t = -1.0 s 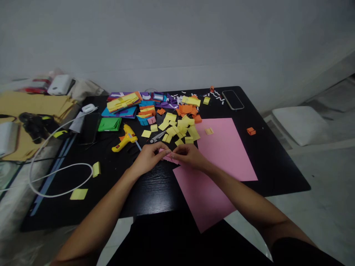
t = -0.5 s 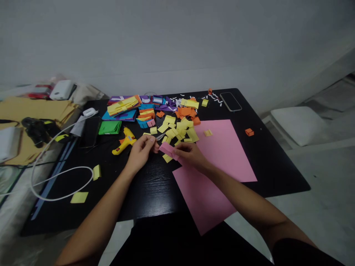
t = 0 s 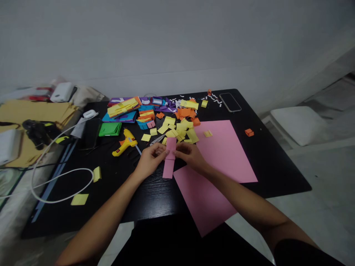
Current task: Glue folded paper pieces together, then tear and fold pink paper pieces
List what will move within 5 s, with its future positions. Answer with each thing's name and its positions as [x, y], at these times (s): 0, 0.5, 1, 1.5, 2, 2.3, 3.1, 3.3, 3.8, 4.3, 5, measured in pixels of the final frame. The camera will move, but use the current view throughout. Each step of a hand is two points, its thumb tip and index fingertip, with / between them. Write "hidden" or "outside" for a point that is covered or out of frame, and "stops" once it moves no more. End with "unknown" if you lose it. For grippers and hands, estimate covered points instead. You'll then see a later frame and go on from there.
small pink paper strip: [170, 157] [172, 163] [170, 162] [170, 164] [170, 162] [169, 163] [168, 162] [168, 163] [168, 162] [166, 165] [171, 155]
left hand: [171, 152]/[168, 152] [169, 152]/[169, 153] [172, 152]/[170, 150] [169, 152]/[171, 152] [172, 152]/[171, 153] [172, 153]/[171, 153] [170, 151]/[170, 153] [170, 150]/[170, 152] [170, 150]/[171, 151] [169, 151]/[168, 154] [161, 146]/[166, 142]

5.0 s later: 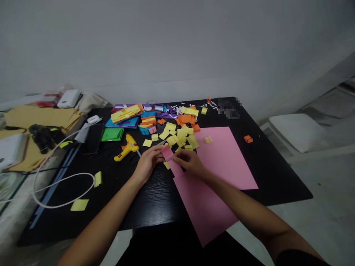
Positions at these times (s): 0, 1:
left hand: [163, 152]/[167, 148] [171, 155]/[168, 157]

